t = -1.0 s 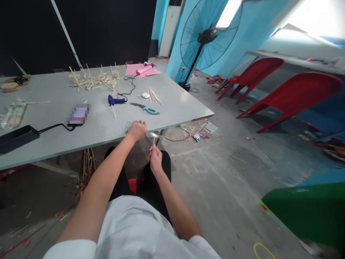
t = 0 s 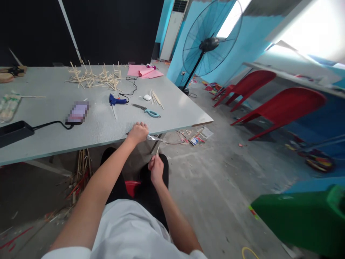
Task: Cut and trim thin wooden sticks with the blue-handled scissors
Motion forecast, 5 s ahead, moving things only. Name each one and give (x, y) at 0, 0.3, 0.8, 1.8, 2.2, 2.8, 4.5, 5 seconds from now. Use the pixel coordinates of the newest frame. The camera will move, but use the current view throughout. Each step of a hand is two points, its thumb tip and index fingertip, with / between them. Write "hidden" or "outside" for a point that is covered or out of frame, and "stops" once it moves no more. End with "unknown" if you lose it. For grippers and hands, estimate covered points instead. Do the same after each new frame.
thin wooden stick: (150, 152) (145, 159) (163, 143) (170, 154) (182, 157) (178, 166) (160, 137) (158, 137)

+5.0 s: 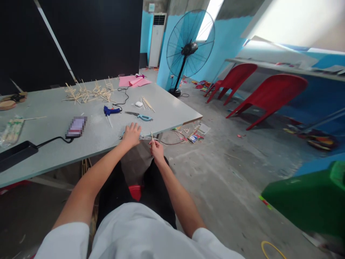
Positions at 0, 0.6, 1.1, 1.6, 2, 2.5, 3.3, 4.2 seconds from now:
thin wooden stick: (153, 140) (154, 146) (154, 142) (151, 142) (151, 141) (150, 151) (150, 149) (141, 174)
left hand: (141, 139)/(141, 128) (138, 138)/(139, 128) (139, 137)/(142, 132) (137, 141)/(136, 135) (137, 140)/(137, 131) (137, 141)/(136, 129) stops
right hand: (152, 139)/(149, 144) (153, 145)/(151, 151) (152, 143)/(150, 148) (151, 141)/(148, 146) (151, 139)/(148, 146) (147, 155)/(146, 162) (147, 153)/(146, 161) (142, 172)/(142, 180)

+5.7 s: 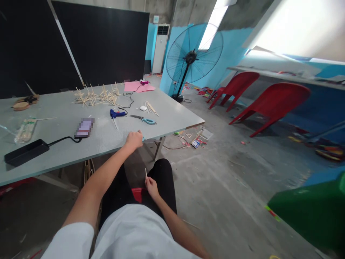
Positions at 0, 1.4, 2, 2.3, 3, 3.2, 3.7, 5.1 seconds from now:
blue-handled scissors: (144, 140) (136, 138) (141, 139) (143, 138) (157, 153) (156, 158) (151, 170) (153, 153)
thin wooden stick: (146, 175) (157, 151) (161, 152) (161, 151) (173, 174) (178, 166) (184, 169) (172, 164)
left hand: (143, 141)/(140, 130) (159, 144)/(158, 151) (163, 143)/(160, 152) (166, 144)/(158, 152) (182, 169)/(171, 173) (183, 169)/(179, 176) (183, 182)/(183, 188) (166, 162)/(161, 165)

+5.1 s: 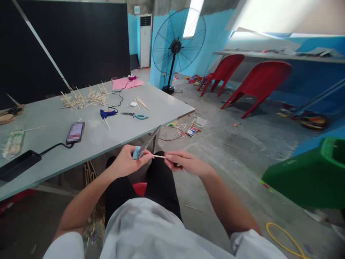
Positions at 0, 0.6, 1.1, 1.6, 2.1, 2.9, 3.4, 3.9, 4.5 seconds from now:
blue-handled scissors: (142, 149) (138, 129) (140, 133) (142, 136) (141, 136) (143, 137) (141, 134) (134, 143) (137, 149)
thin wooden stick: (161, 157) (153, 131) (153, 135) (151, 136) (148, 156) (151, 135) (159, 141) (152, 145) (156, 148)
left hand: (154, 156)/(151, 159) (135, 131)/(133, 128) (139, 135)/(136, 130) (141, 138)/(137, 131) (140, 138)/(135, 127) (139, 137)/(137, 128) (141, 137)/(136, 130) (150, 142)/(154, 146) (157, 155)/(161, 154)
right hand: (165, 156)/(171, 167) (153, 133)/(151, 138) (152, 135)/(151, 139) (151, 135)/(151, 142) (149, 154)/(150, 161) (151, 137)/(152, 144) (159, 147)/(159, 155) (155, 153)/(161, 168) (161, 158)/(166, 174)

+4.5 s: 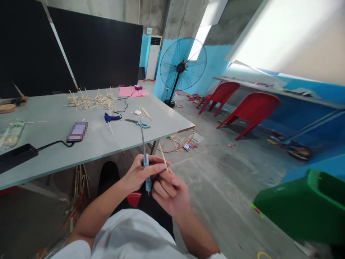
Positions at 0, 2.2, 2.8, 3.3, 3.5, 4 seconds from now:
blue-handled scissors: (146, 157) (129, 154) (129, 155) (144, 158) (150, 164) (149, 160)
thin wooden stick: (164, 158) (151, 165) (149, 164) (156, 173) (163, 171) (182, 155)
left hand: (167, 165)/(168, 165) (146, 147)/(142, 156) (145, 149)/(140, 158) (158, 156)/(153, 163) (163, 163)/(154, 172) (146, 163)/(141, 149)
right hand: (169, 168)/(171, 185) (162, 186)/(161, 187) (172, 186)/(169, 197) (159, 171)/(153, 162) (163, 170)/(158, 168) (183, 159)/(175, 162)

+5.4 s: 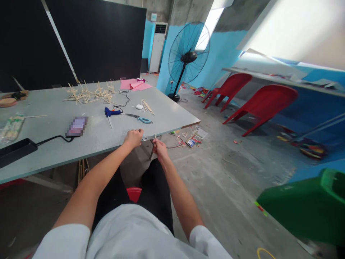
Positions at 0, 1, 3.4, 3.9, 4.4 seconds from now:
thin wooden stick: (156, 140) (148, 160) (160, 140) (157, 150) (161, 139)
right hand: (156, 137)/(153, 142) (149, 157)/(147, 163) (159, 140)/(157, 144) (155, 149)/(154, 154) (159, 140)/(158, 144)

